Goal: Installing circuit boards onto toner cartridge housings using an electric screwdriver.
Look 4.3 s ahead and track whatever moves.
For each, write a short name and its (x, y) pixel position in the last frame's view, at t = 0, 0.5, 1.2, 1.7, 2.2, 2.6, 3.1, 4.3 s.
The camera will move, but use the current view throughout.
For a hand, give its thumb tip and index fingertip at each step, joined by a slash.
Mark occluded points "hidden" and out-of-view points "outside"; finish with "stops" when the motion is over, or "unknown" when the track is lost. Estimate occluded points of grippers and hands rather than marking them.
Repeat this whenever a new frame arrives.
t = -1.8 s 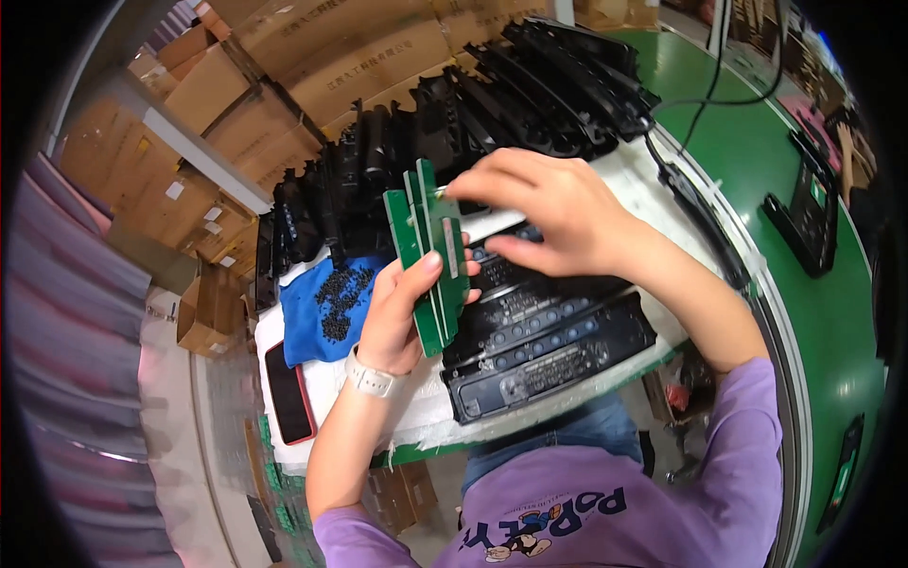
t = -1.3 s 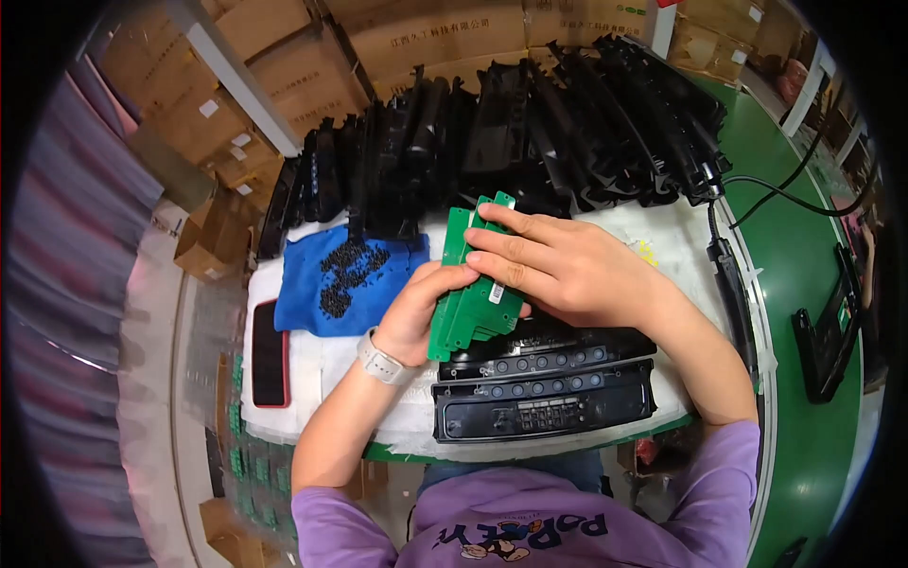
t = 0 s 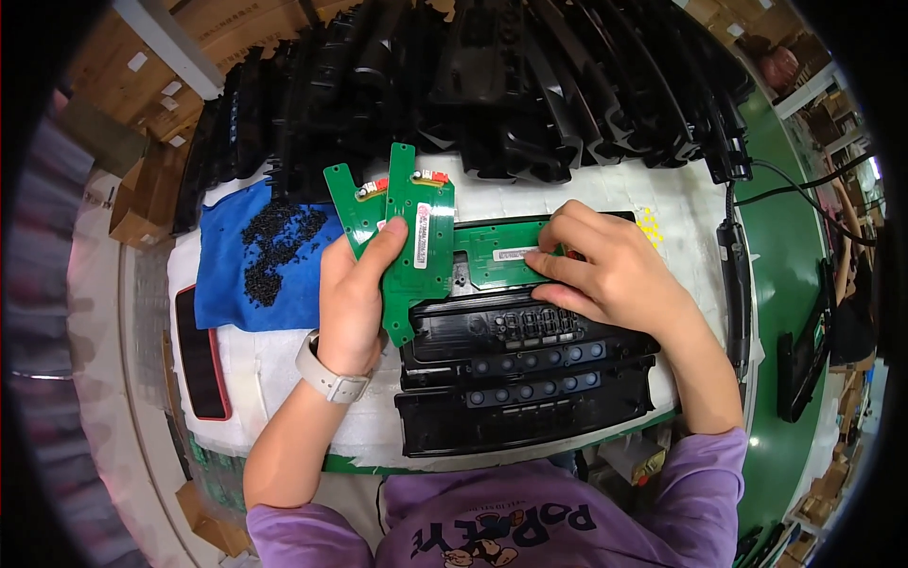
green circuit board: (421, 239) (423, 244) (491, 279) (548, 336) (539, 340) (545, 349) stops
green circuit board: (367, 227) (366, 232) (394, 271) (396, 276) (416, 277) (463, 311) (529, 444) (522, 415)
left hand: (399, 219)/(424, 217) (399, 231)/(418, 221) (468, 277)/(472, 260) (369, 226)/(419, 203) (403, 226)/(445, 218) (451, 252)/(475, 222) (453, 251)/(496, 275) (337, 230)/(334, 219)
right hand: (548, 289)/(546, 260) (553, 288)/(539, 265) (544, 306)/(542, 215) (563, 313)/(544, 295) (548, 329)/(532, 281) (544, 331)/(532, 306) (578, 455)/(558, 451) (554, 439)/(553, 418)

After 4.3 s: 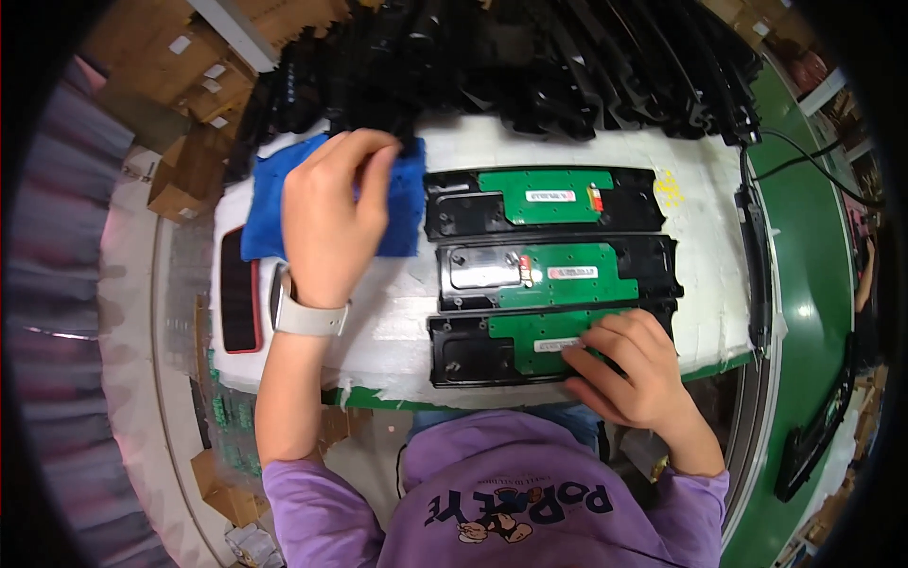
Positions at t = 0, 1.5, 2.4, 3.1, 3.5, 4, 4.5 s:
black electric screwdriver: (755, 263) (838, 292) (760, 294) stops
black plastic housing: (712, 78) (712, 78) (712, 78) (738, 87) (746, 71) outside (526, 14)
left hand: (390, 156)/(387, 149) (403, 174)/(409, 202) (488, 231)/(505, 246) (483, 225)/(503, 234) (479, 219)/(497, 225) (470, 211)/(492, 217) (472, 208)/(494, 218)
right hand: (581, 381)/(581, 352) (828, 337)/(812, 217) (776, 185)/(796, 170) (755, 128)/(747, 108) (757, 112)/(740, 84) (591, 21)/(627, 7) (561, 19)/(594, 5)

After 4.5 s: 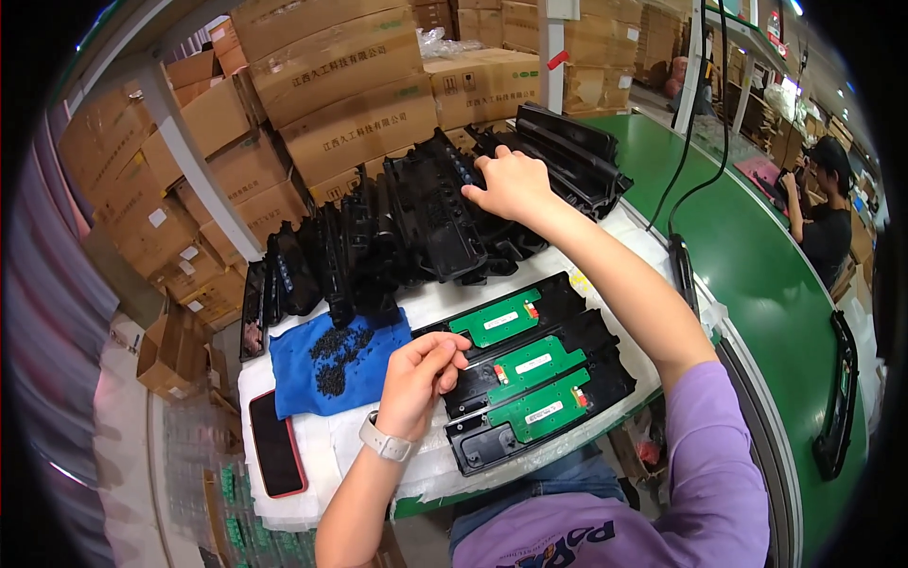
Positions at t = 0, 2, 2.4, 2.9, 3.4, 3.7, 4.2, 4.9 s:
black electric screwdriver: (684, 277) (536, 214) (532, 222) (528, 230) (512, 239) (523, 239) (519, 203) (502, 205)
left hand: (451, 343)/(467, 345) (475, 359)/(485, 353) (484, 366)/(491, 358) (484, 374)/(487, 366) (482, 373)/(483, 362) (482, 368)/(482, 360) (438, 342)/(446, 344) (435, 340)/(440, 336)
right hand: (470, 192)/(489, 170) (592, 152)/(507, 154) unknown

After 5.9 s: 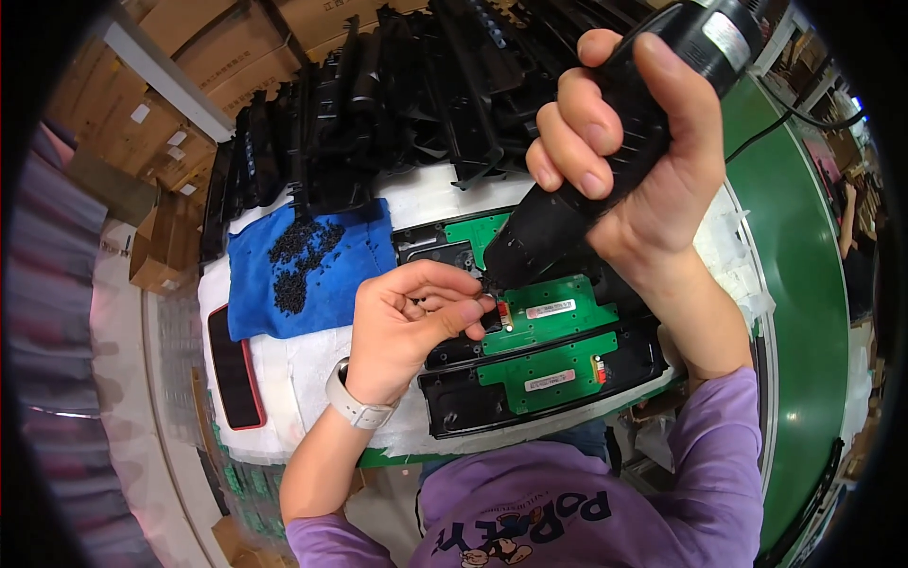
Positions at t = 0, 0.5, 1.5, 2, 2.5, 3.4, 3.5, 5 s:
black electric screwdriver: (624, 135) (610, 94) (498, 74) (653, 120) (636, 136) (642, 155) (665, 159) (496, 87)
left hand: (475, 307)/(473, 283) (401, 243)/(422, 240) (407, 251)/(413, 246) (445, 274)/(449, 259) (461, 289)/(456, 271) (445, 287)/(445, 272) (443, 287)/(447, 274) (421, 248)/(437, 254)
right hand: (679, 53)/(606, 44) (591, 38)/(547, 46) (435, 105)/(455, 122) (737, 70)/(625, 22) (715, 73)/(616, 49) (754, 112)/(621, 49) (777, 127)/(630, 45) (424, 141)/(451, 148)

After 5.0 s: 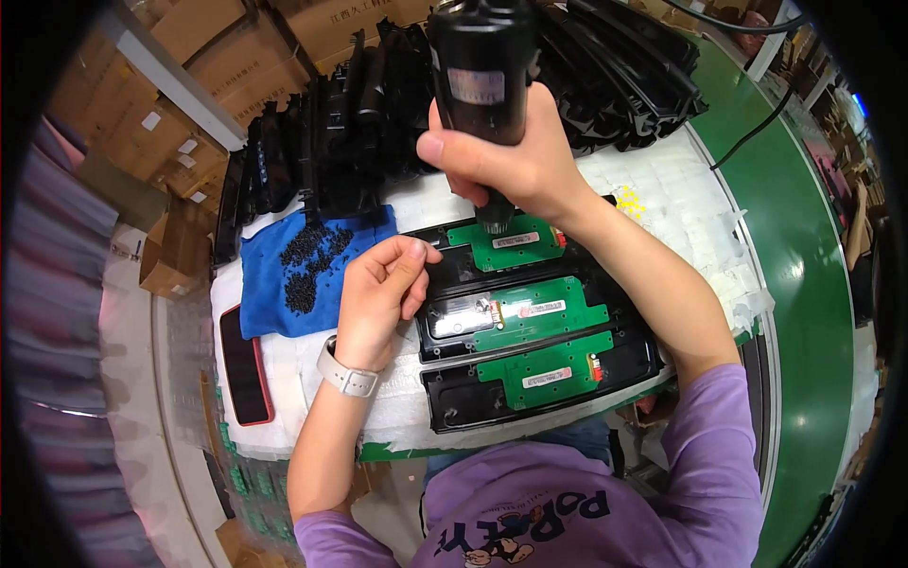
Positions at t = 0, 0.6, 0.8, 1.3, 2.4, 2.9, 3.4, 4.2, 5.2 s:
black electric screwdriver: (487, 99) (614, 130) (593, 140) (571, 121) (538, 138) (608, 143) (596, 102) (557, 94) (639, 142)
left hand: (424, 250)/(439, 256) (452, 283)/(455, 270) (461, 296)/(461, 281) (393, 244)/(414, 233) (417, 244)/(426, 261) (460, 284)/(451, 277) (406, 248)/(419, 243) (399, 242)/(417, 237) (466, 286)/(467, 287)
right hand: (422, 149)/(447, 155) (690, 65)/(592, 47) (659, 67)/(572, 62) (527, 94)/(496, 106) (450, 216)/(454, 175) (701, 77)/(586, 54) (559, 65)/(532, 75) (503, 122)/(519, 134) (678, 81)/(569, 67)

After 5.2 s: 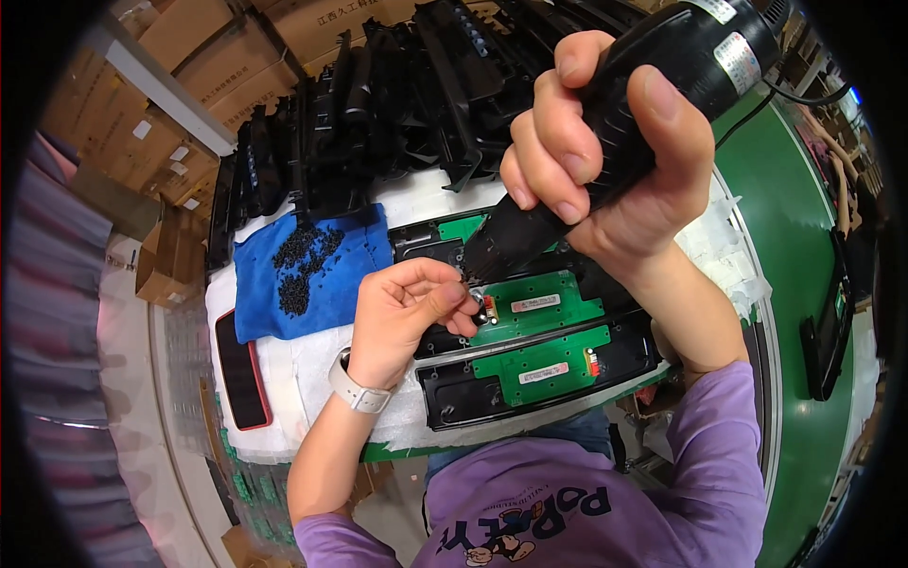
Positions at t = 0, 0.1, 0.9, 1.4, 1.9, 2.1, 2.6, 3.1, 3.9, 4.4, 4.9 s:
black electric screwdriver: (624, 128) (619, 128) (554, 108) (544, 121) (625, 108) (627, 106) (626, 114) (623, 146) (596, 147) (617, 118) (602, 116)
left hand: (458, 282)/(459, 283) (461, 280)/(463, 285) (480, 304)/(464, 253) (470, 290)/(466, 253) (322, 258)/(315, 256) (317, 248)/(312, 254) (357, 235)/(376, 234) (451, 279)/(465, 277) (453, 277)/(465, 281) (406, 256)/(408, 245) (390, 242)/(400, 237)
right hand: (662, 64)/(550, 56) (645, 63)/(568, 78) (493, 134)/(501, 149) (475, 185)/(488, 161) (642, 138)/(559, 102) (626, 128)/(559, 97) (645, 74)/(552, 79) (728, 108)/(572, 64) (619, 54)/(567, 68) (572, 104)/(562, 119) (542, 129)/(556, 147)

